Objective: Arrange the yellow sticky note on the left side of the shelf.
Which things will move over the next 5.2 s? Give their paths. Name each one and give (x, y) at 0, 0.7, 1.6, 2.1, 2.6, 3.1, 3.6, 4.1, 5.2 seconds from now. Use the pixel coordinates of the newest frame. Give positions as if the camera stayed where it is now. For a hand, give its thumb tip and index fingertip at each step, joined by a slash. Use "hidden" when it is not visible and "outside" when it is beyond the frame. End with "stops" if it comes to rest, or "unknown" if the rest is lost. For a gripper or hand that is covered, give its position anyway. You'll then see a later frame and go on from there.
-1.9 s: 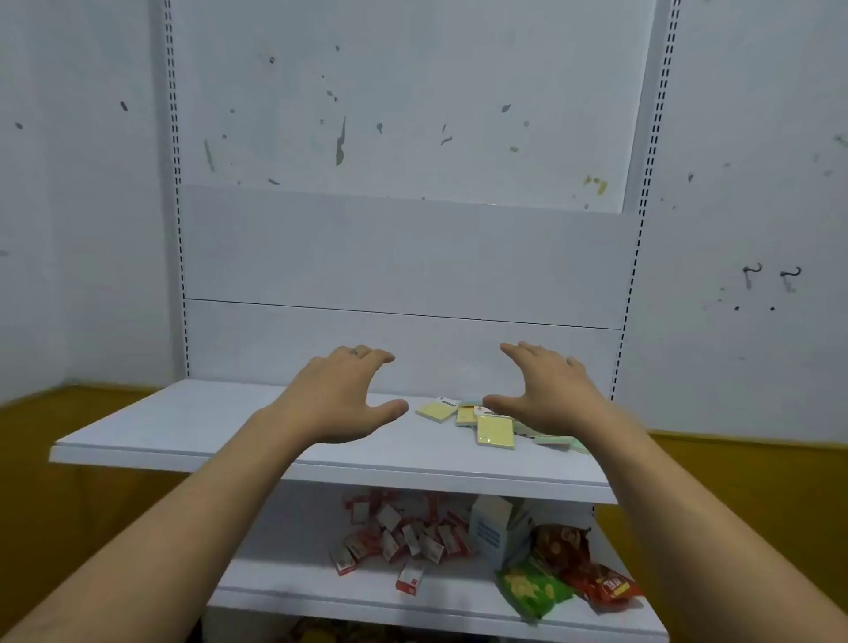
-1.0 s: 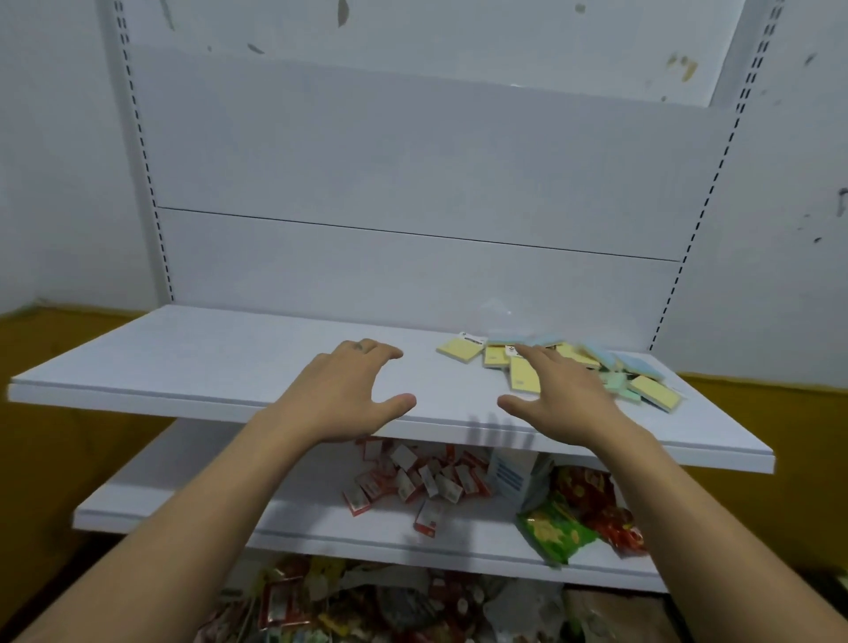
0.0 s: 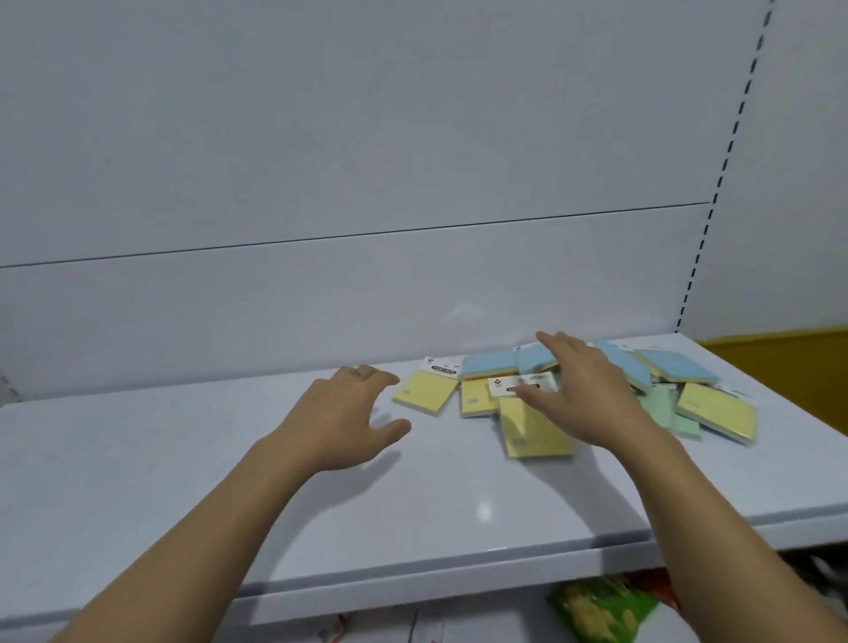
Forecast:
yellow sticky note pack: (428, 387) (428, 387) (423, 387) (412, 402) (412, 405) (410, 399) (353, 371) (178, 377) outside
yellow sticky note pack: (533, 422) (533, 422) (519, 411) (520, 422) (520, 408) (515, 403) (481, 361) (352, 337) (47, 365)
left hand: (410, 415)/(402, 368) (426, 393)/(422, 362) (433, 406)/(425, 392) (415, 417)/(386, 365) (397, 397)/(394, 389) (389, 405)/(390, 389) (325, 378)/(321, 370) (155, 397)/(135, 390) outside
right hand: (517, 382)/(538, 325) (508, 413)/(546, 363) (489, 422)/(545, 384) (530, 433)/(545, 382) (509, 420)/(525, 423) (510, 417)/(524, 416) (488, 372)/(494, 369) (362, 349)/(362, 341) (51, 374)/(55, 367)

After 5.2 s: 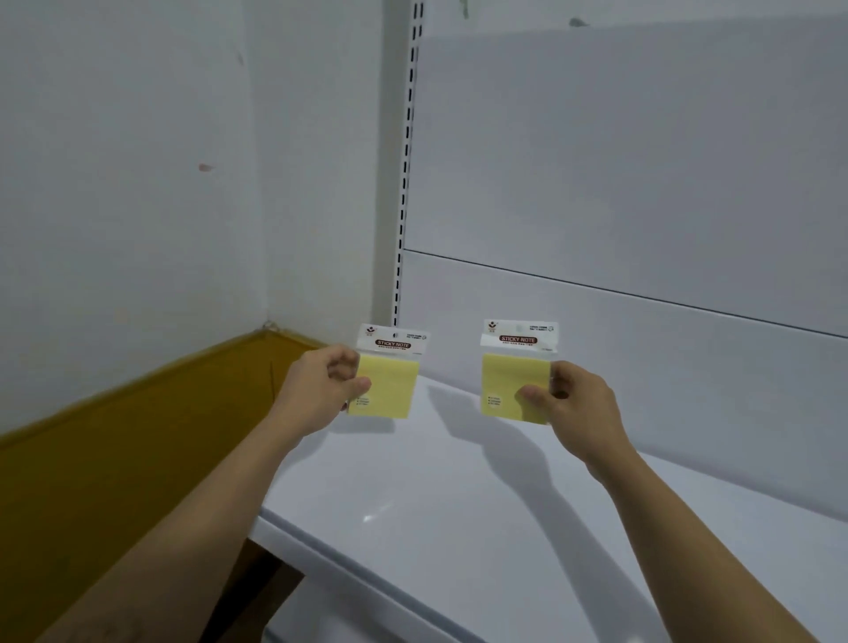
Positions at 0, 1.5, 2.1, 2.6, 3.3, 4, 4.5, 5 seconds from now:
yellow sticky note pack: (386, 375) (423, 359) (424, 354) (421, 352) (412, 352) hidden hidden hidden
yellow sticky note pack: (517, 375) (458, 378) (456, 378) (453, 376) (431, 366) (418, 354) stops
left hand: (366, 383)/(358, 371) (408, 357)/(410, 350) (409, 352)/(407, 346) (403, 351)/(403, 342) (387, 357)/(393, 347) (399, 368)/(403, 356) (399, 365)/(402, 355) (429, 351)/(425, 325)
right hand: (528, 389)/(530, 382) (465, 394)/(465, 389) (462, 390)/(465, 388) (459, 388)/(465, 390) (446, 389)/(445, 386) (429, 373)/(437, 369) (426, 370)/(437, 369) (457, 376)/(493, 342)

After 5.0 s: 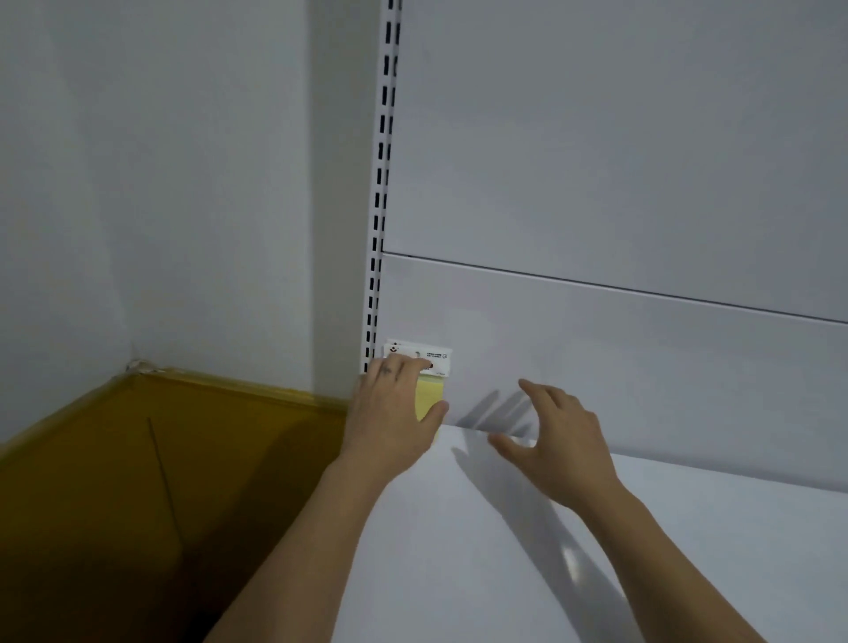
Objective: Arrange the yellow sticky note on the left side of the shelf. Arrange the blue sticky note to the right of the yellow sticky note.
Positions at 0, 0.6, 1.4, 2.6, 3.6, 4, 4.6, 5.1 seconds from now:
blue sticky note pack: hidden outside outside outside outside outside (841, 518) (633, 449)
blue sticky note pack: hidden outside outside outside outside outside outside (819, 454)
left hand: (446, 398)/(428, 359) (677, 474)/(654, 413) outside outside outside outside outside/(846, 522) (629, 456)/(621, 456)
right hand: (492, 428)/(522, 371) (734, 491)/(771, 423) outside outside outside outside outside (841, 487)/(840, 479)

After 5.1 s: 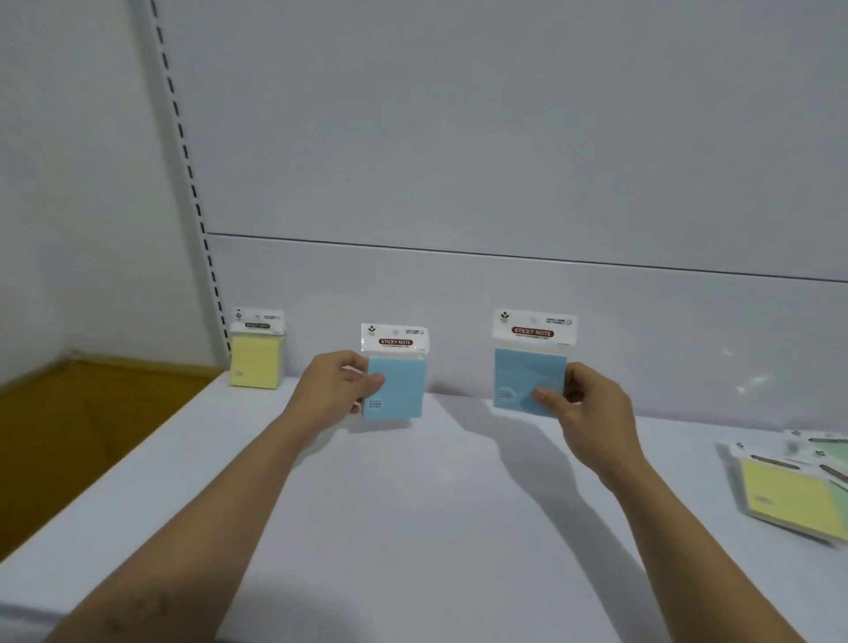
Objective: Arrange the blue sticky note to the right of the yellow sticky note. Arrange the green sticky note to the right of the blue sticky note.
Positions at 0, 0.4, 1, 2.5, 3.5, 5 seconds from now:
blue sticky note pack: (394, 375) (310, 368) (329, 363) (314, 354) hidden hidden
blue sticky note pack: (530, 367) (372, 342) (332, 346) (314, 353) (250, 336) (540, 405)
left hand: (381, 379)/(370, 378) (297, 369)/(292, 365) (312, 361)/(313, 354) (297, 358)/(289, 340) (292, 381)/(286, 355) (767, 503)/(748, 446)
right hand: (541, 391)/(543, 385) (409, 370)/(414, 366) (380, 383)/(377, 371) (375, 389)/(379, 384) (334, 375)/(347, 366) outside

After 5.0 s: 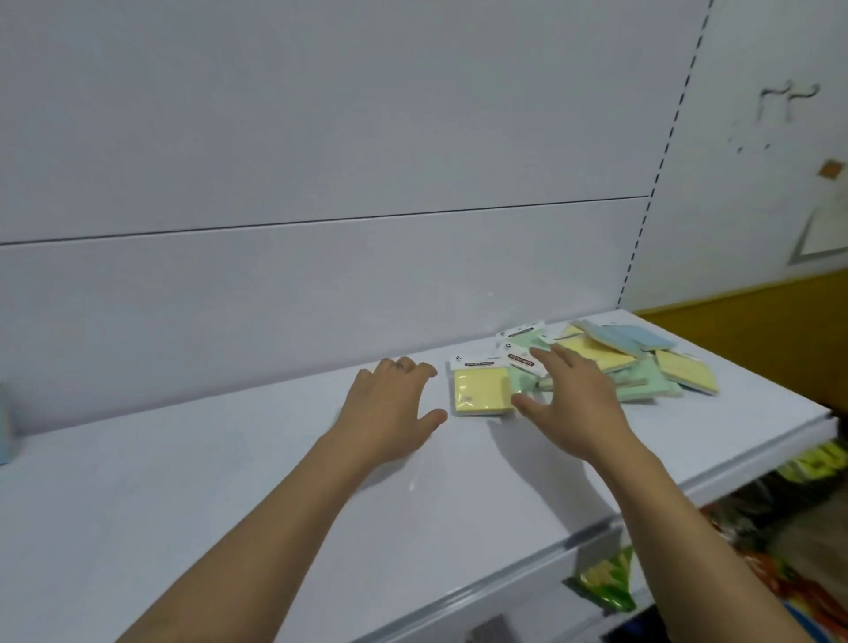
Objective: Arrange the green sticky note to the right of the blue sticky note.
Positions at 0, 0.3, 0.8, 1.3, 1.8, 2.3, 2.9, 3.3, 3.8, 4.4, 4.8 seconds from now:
yellow sticky note pack: (480, 387) (480, 387) (472, 386) (458, 381) (464, 376) (466, 367) (446, 367) (425, 369) (289, 392) (50, 428) outside
green sticky note pack: (522, 371) (522, 371) (522, 371) (514, 375) (514, 376) (516, 375) (492, 378) (485, 369) (396, 359) (167, 383) (74, 408)
left hand: (445, 404)/(435, 360) (495, 396)/(465, 365) (486, 405)/(453, 367) (471, 403)/(429, 355) (456, 389)/(448, 357) (458, 382)/(451, 356) (433, 379)/(427, 352) (414, 386)/(403, 364) (273, 417)/(258, 403) (11, 454)/outside outside
right hand: (512, 392)/(531, 344) (559, 396)/(570, 359) (520, 384)/(522, 359) (525, 387)/(526, 368) (526, 387)/(528, 369) (538, 379)/(543, 363) (490, 394)/(515, 373) (495, 388)/(495, 386) (412, 378)/(408, 367) (193, 402)/(190, 391) (99, 424)/(101, 414)

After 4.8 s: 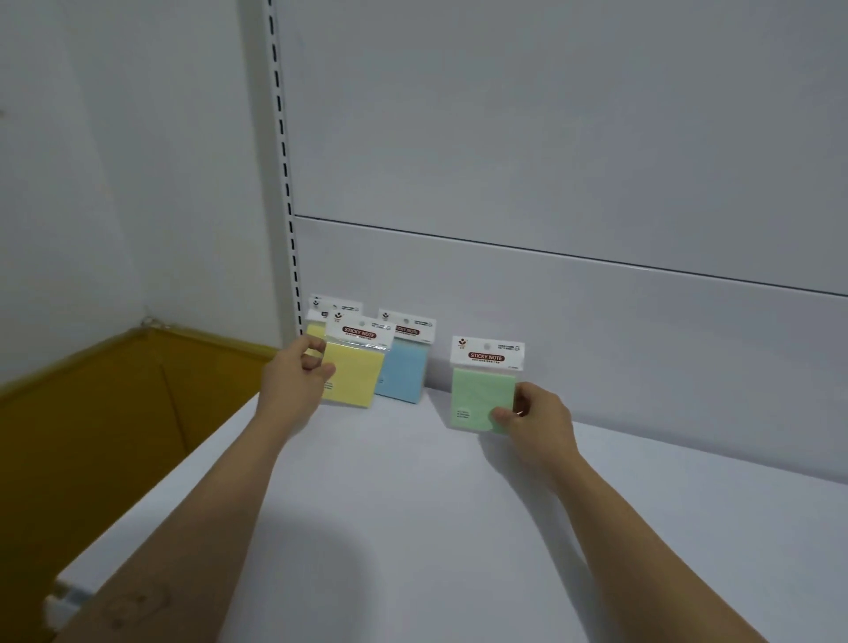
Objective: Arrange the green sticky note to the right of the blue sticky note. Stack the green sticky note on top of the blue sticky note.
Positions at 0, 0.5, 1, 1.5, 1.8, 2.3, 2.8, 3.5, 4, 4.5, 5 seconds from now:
yellow sticky note pack: (352, 363) (329, 350) (331, 349) (329, 348) (328, 346) (328, 346) (328, 346) hidden hidden hidden hidden
green sticky note pack: (484, 388) (465, 373) (465, 372) (467, 371) (468, 372) (467, 366) (467, 366) (467, 366) hidden hidden hidden
left hand: (332, 366)/(328, 354) (308, 352)/(307, 341) (309, 349)/(305, 339) (310, 347)/(302, 334) (320, 343)/(304, 325) (402, 374)/(391, 340) (540, 416)/(533, 361) outside outside outside outside
right hand: (499, 411)/(498, 402) (474, 393)/(479, 384) (474, 390)/(479, 386) (474, 389)/(481, 387) (480, 394)/(484, 387) (480, 391)/(511, 368) (590, 429)/(627, 364) outside outside outside outside

